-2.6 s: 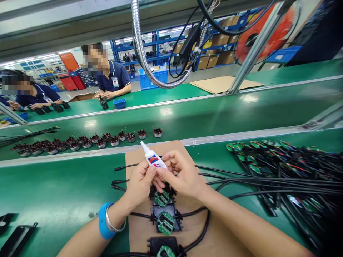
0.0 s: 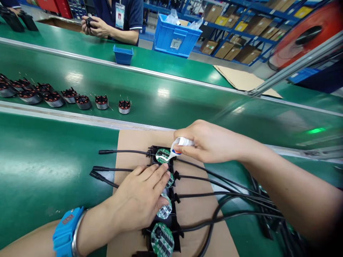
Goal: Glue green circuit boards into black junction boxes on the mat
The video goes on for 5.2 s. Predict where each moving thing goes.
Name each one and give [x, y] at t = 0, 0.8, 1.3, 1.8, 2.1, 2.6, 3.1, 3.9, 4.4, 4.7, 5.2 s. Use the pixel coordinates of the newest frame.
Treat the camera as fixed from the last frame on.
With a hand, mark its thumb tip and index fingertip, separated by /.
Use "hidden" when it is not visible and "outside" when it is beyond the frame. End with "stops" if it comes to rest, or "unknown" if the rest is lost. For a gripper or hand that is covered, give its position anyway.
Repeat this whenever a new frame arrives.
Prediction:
white glue tube: [180, 146] [187, 149] [174, 173] [187, 176] [180, 170] [186, 201] [179, 212] [184, 202] [174, 251] outside [188, 256]
left hand: [168, 200]/[171, 175] [173, 220]/[175, 197] [162, 225]/[168, 199] [161, 223]/[168, 199] [160, 222]/[168, 200] outside/[168, 239] outside/[163, 233] outside/[163, 230] outside outside outside
right hand: [175, 147]/[180, 152] [181, 152]/[189, 157] [175, 175]/[183, 179] [187, 177]/[198, 185] [179, 170]/[189, 178] [184, 203]/[196, 212] [180, 212]/[191, 221] [182, 201]/[196, 213] [173, 254]/outside outside [186, 256]/outside

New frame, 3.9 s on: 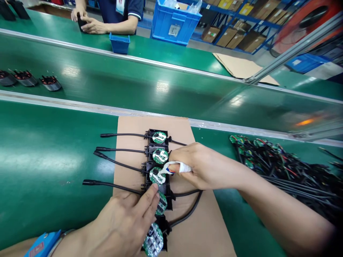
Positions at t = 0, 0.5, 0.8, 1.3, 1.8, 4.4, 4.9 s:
white glue tube: [176, 167] [166, 203] [172, 208] [177, 205] [186, 222] [163, 247] [226, 147]
left hand: [149, 216]/[159, 194] [152, 249]/[163, 232] [151, 252]/[162, 230] [152, 254]/[162, 231] outside outside outside
right hand: [174, 167]/[185, 174] [166, 202]/[175, 209] [174, 206]/[183, 211] [176, 204]/[186, 211] [181, 219]/[192, 229] [166, 239]/[173, 249] [221, 141]/[227, 137]

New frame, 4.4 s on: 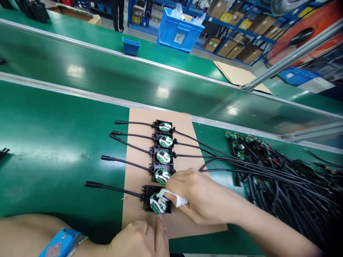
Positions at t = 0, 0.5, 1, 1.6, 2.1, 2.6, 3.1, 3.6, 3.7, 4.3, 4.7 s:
white glue tube: [173, 198] [219, 132] [211, 119] [215, 125] stops
round green circuit board with cables: [158, 203] [158, 203] [158, 203] [158, 203] [161, 195] [157, 195] [154, 192] [153, 191] [153, 192] [160, 195] [156, 195]
left hand: [155, 230]/[162, 224] [157, 226]/[161, 225] [160, 230]/[164, 228] [140, 194]/[146, 191] [143, 200]/[142, 206] [148, 196]/[148, 199] [143, 190]/[149, 190] [140, 189]/[142, 189] [141, 195]/[151, 185] [157, 212]/[161, 203] [150, 208]/[159, 205]
right hand: [174, 196]/[180, 202] [219, 128]/[225, 126] [215, 114]/[216, 114] [190, 203]/[183, 200] [201, 212]/[187, 211] [184, 220]/[169, 208] [175, 221]/[158, 206] [172, 219]/[159, 209] [171, 220]/[157, 204] [185, 219]/[183, 220] [180, 207]/[178, 214]

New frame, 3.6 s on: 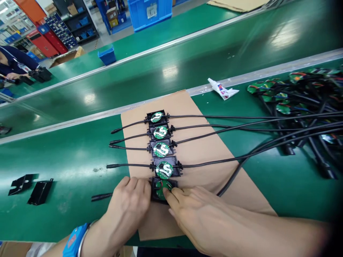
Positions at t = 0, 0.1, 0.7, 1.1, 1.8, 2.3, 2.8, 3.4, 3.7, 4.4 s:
round green circuit board with cables: [163, 188] [163, 189] [165, 193] [166, 192] [167, 189] [164, 189] [165, 195] stops
left hand: [140, 190]/[146, 189] [140, 196]/[152, 184] [158, 210]/[164, 200] [157, 207]/[168, 202] [160, 210]/[175, 196] [156, 210]/[175, 191] [144, 172]/[146, 169] [148, 169]/[153, 171] [146, 167]/[152, 170] [148, 169]/[154, 172]
right hand: [185, 216]/[170, 206] [185, 217]/[167, 202] [193, 214]/[190, 215] [188, 201]/[190, 209] [192, 200]/[188, 207] [189, 193]/[186, 200] [191, 168]/[183, 164] [195, 177]/[191, 183] [183, 179]/[175, 174] [177, 179]/[170, 171]

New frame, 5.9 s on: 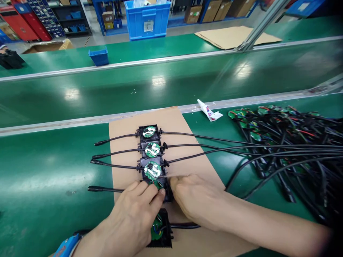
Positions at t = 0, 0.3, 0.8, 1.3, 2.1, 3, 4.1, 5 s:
left hand: [146, 209]/[166, 190] [147, 210]/[165, 191] [149, 200]/[167, 187] [133, 171]/[138, 172] [137, 164]/[140, 167] [135, 169]/[147, 167] [129, 171]/[147, 160] [131, 178]/[149, 164]
right hand: [184, 194]/[180, 197] [179, 187]/[176, 189] [177, 177]/[174, 184] [188, 179]/[187, 187] [165, 185]/[156, 177] [161, 185]/[157, 178] [162, 184]/[158, 177] [160, 184]/[159, 182]

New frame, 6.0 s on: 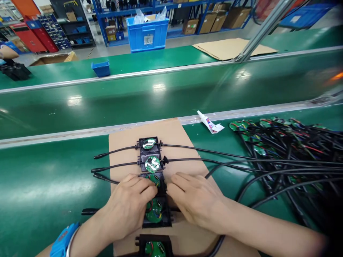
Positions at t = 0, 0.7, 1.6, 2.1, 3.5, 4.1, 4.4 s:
round green circuit board with cables: [152, 164] [152, 164] [154, 157] [154, 161] [152, 166] stops
left hand: [144, 195]/[158, 195] [143, 197]/[163, 184] [133, 163]/[136, 164] [140, 166]/[139, 171] [140, 162]/[142, 167] [141, 162]/[141, 166] [139, 157]/[137, 166]
right hand: [176, 190]/[174, 197] [176, 180]/[176, 187] [175, 162]/[170, 162] [173, 165]/[168, 166] [161, 171]/[160, 171] stops

